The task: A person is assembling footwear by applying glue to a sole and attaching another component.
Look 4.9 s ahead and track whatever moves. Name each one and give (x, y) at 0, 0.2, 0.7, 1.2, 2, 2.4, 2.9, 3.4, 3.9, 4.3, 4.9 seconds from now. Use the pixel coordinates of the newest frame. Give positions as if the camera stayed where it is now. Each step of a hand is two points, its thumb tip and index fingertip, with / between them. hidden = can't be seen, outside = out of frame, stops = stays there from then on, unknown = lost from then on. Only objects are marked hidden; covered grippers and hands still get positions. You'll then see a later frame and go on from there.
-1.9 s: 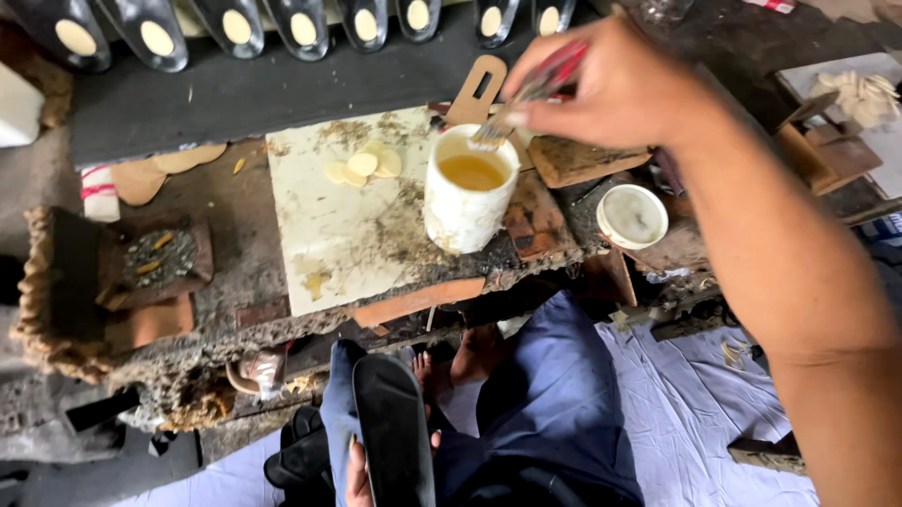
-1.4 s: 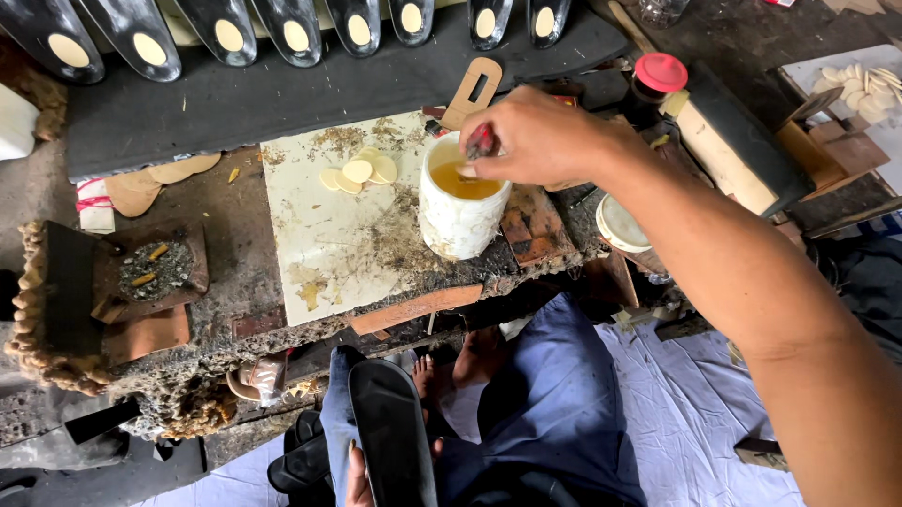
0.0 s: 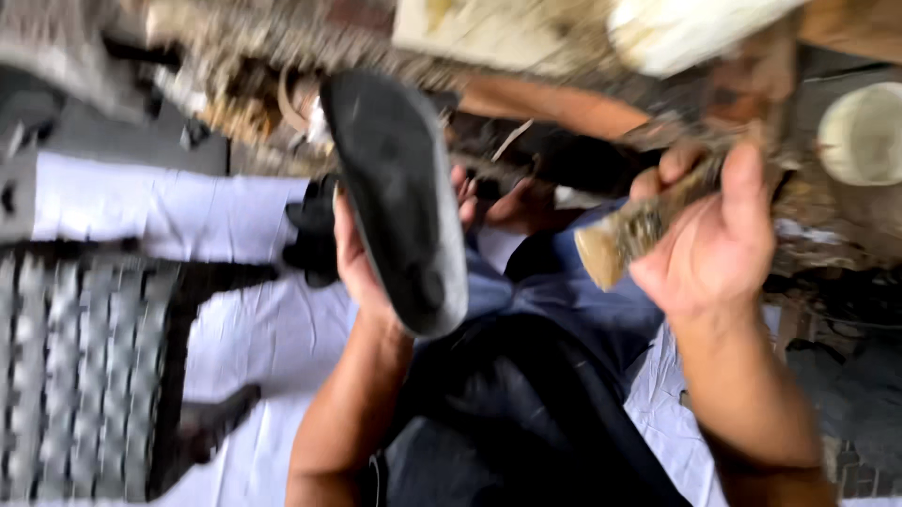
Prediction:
black shoe sole: (397, 200) (380, 183) (403, 184) (460, 199) (461, 196) (409, 187) (366, 167) (422, 188) (449, 209) (386, 191) (393, 179)
red-handled glue brush: (660, 214) (625, 261) (576, 325) (578, 356) (590, 326) (611, 327) (560, 281) (588, 272) (536, 339) (684, 262) (511, 349)
left hand: (339, 195)/(415, 153) (319, 194)/(411, 132) (366, 216)/(431, 145) (410, 194)/(494, 168) (418, 191)/(477, 162) (371, 213)/(385, 158) (375, 265)/(356, 180) (381, 202)/(457, 168) (407, 208)/(490, 186) (330, 182)/(404, 150) (328, 172)/(425, 150)
right hand: (745, 155)/(691, 159) (672, 235)/(627, 231) (542, 348)/(551, 325) (544, 367)/(551, 347) (559, 344)/(577, 326) (581, 351)/(587, 338) (556, 272)/(558, 270) (555, 268)/(565, 261) (509, 348)/(509, 335) (655, 274)/(633, 257) (442, 368)/(441, 344)

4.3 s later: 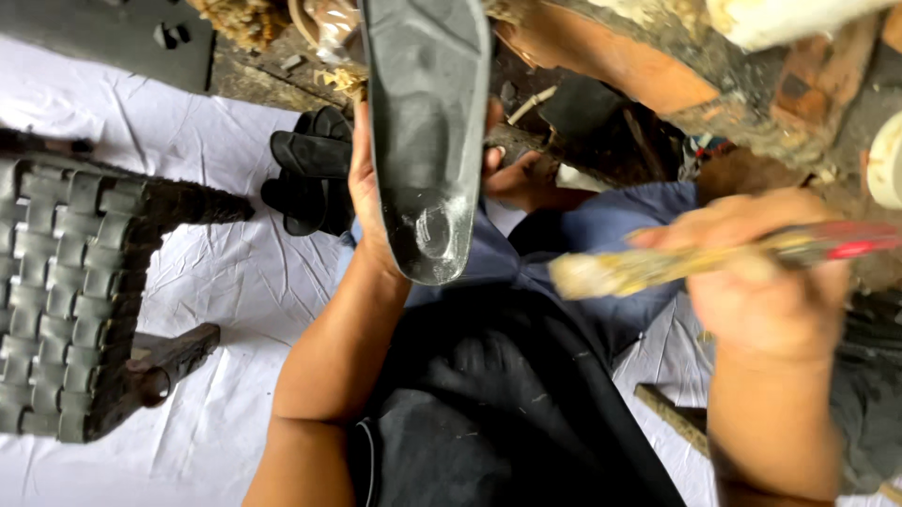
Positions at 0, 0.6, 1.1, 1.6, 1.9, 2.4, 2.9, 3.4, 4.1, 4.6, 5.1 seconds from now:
black shoe sole: (426, 127) (437, 114) (437, 203) (435, 194) (426, 186) (418, 188) (425, 188) (440, 174) (615, 181) (605, 186) (588, 185)
red-handled glue brush: (726, 258) (530, 324) outside outside outside outside outside outside hidden hidden hidden
cream oval pad: hidden hidden outside outside outside outside outside outside (667, 243) (604, 268) (561, 271)
left hand: (362, 104)/(454, 82) (362, 91)/(481, 85) (371, 174)/(455, 151) (371, 153)/(453, 141) (365, 146)/(457, 148) (362, 153)/(449, 160) (371, 152)/(457, 163) (394, 141)/(476, 147) (573, 149)/(648, 166) (559, 145)/(647, 161) (543, 138)/(620, 149)
right hand: (745, 265)/(718, 243) (474, 337)/(485, 311) outside outside outside outside outside outside (701, 252)/(710, 227) (629, 262)/(642, 260) (574, 257)/(585, 260)

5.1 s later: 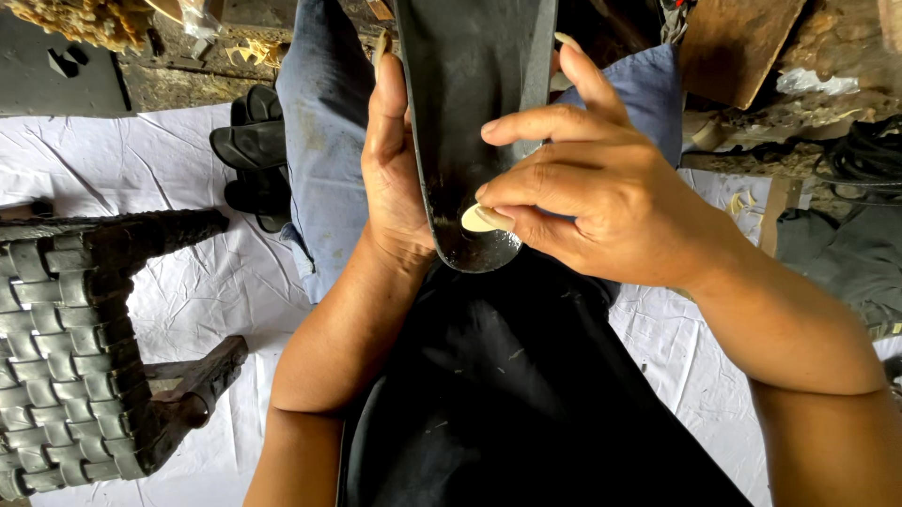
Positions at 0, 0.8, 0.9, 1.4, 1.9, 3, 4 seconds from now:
black shoe sole: (469, 106) (452, 81) (449, 81) (434, 66) (434, 69) (429, 47) hidden
cream oval pad: (483, 217) (464, 207) (466, 209) (466, 202) (462, 207) (457, 198) hidden
left hand: (390, 62)/(493, 44) (353, 48)/(498, 29) (353, 47)/(502, 24) (338, 46)/(484, 2) (336, 53)/(481, 19) (336, 41)/outside unknown
right hand: (480, 202)/(492, 202) (485, 293)/(476, 239) (485, 301)/(464, 233) (481, 304)/(461, 224) (484, 315)/(478, 236) (477, 299)/(475, 230) unknown

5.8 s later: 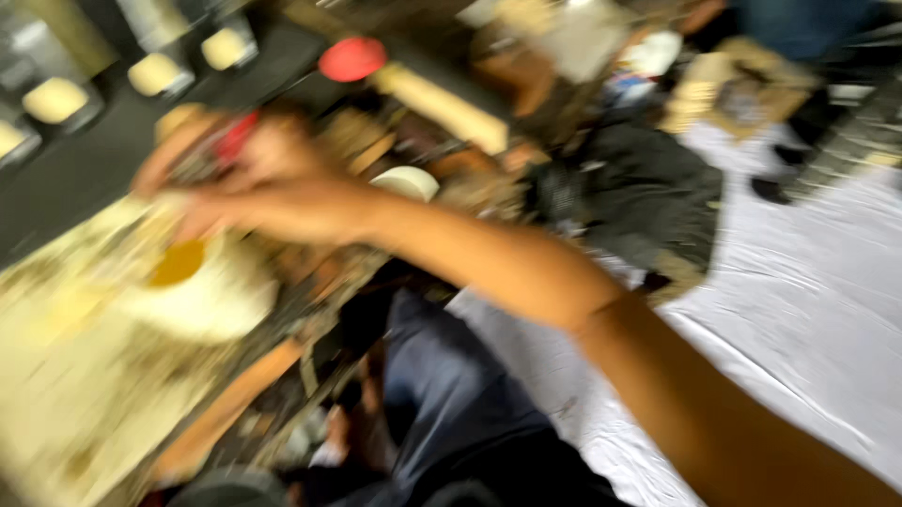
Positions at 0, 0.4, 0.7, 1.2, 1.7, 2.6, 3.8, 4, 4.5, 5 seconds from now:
red-handled glue brush: (209, 162) (75, 191) (102, 246) (106, 201) (110, 205) (261, 506) (317, 430) (296, 462) (314, 444) (308, 486)
right hand: (173, 219)/(143, 181) (67, 256)/(58, 220) (107, 287)/(98, 267) (79, 205)/(82, 201) (104, 175)/(108, 183) outside (306, 436)/(311, 420) (288, 469)/(296, 446) (317, 444)/(317, 428) (328, 505)/outside

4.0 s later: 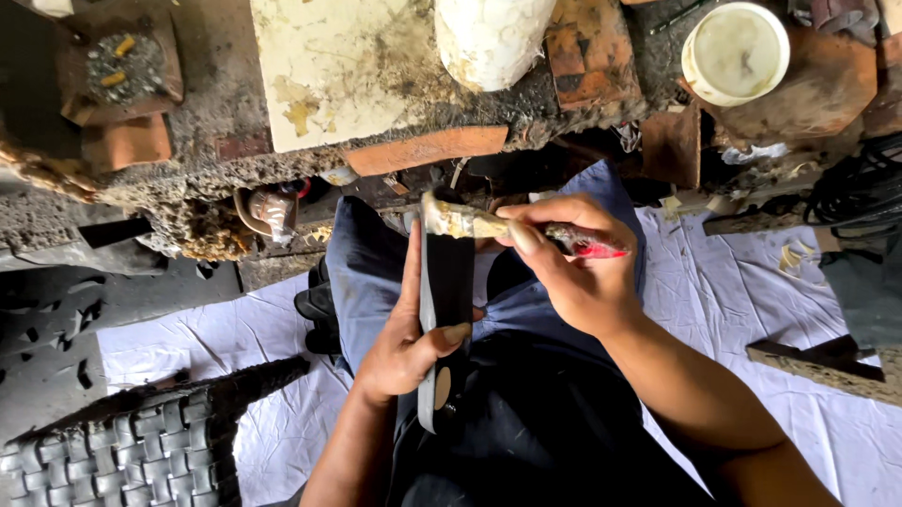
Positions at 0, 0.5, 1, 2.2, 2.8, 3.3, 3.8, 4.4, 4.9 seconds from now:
black shoe sole: (447, 310) (432, 316) (419, 328) (389, 323) (400, 326) (401, 332) (385, 317) (367, 313) (399, 299)
red-handled glue brush: (521, 231) (538, 229) (521, 259) (458, 254) (456, 305) (467, 279) (464, 268) (569, 174) outside
cream oval pad: (441, 387) (411, 396) (387, 408) (364, 402) (375, 402) (372, 407) (360, 397) (345, 393) (409, 358)
left hand: (466, 334)/(420, 228) (440, 320)/(419, 218) (393, 328)/(419, 223) (334, 311)/(383, 258) (319, 300)/(407, 235) (314, 306)/(409, 244) (298, 317)/(386, 245) (280, 323)/(379, 240) (353, 306)/(397, 281)
right hand: (514, 231)/(527, 217) (545, 231)/(548, 217) (521, 287)/(502, 272) (455, 278)/(444, 263) (444, 322)/(440, 303) (466, 302)/(453, 284) (460, 290)/(442, 266) (541, 174)/(548, 163) outside

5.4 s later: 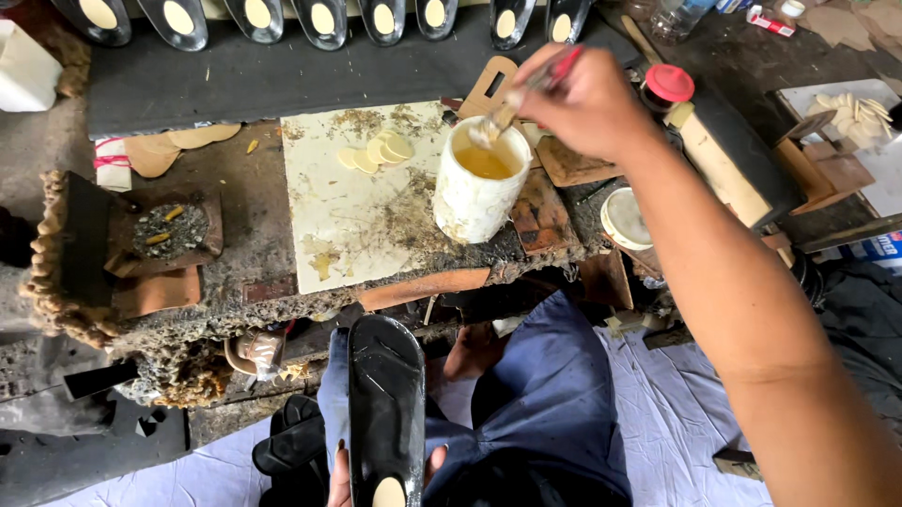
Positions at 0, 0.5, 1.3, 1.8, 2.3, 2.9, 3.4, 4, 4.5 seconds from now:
black shoe sole: (386, 418) (414, 371) (452, 374) (461, 381) (456, 368) (448, 372) (439, 371) (427, 368) (417, 392)
red-handled glue brush: (527, 94) (515, 156) (519, 339) (498, 388) (498, 433) (513, 355) (500, 426) (503, 399) (592, 287)
cream oval pad: (389, 494) (409, 450) (439, 465) (448, 464) (448, 454) (445, 455) (436, 452) (434, 456) (402, 493)
left hand: (336, 451)/(391, 418) (361, 390)/(409, 360) (402, 402)/(433, 347) (416, 398)/(441, 348) (420, 390)/(430, 352) (408, 393)/(430, 346) (403, 395)/(421, 347) (404, 410)/(399, 363) (368, 434)/(381, 395)
right hand: (511, 100)/(508, 93) (550, 111)/(531, 123) (500, 344)/(506, 327) (490, 405)/(494, 386) (498, 452)/(493, 439) (504, 369)/(505, 354) (496, 460)/(491, 426) (490, 410)/(486, 400) (614, 282)/(615, 272)

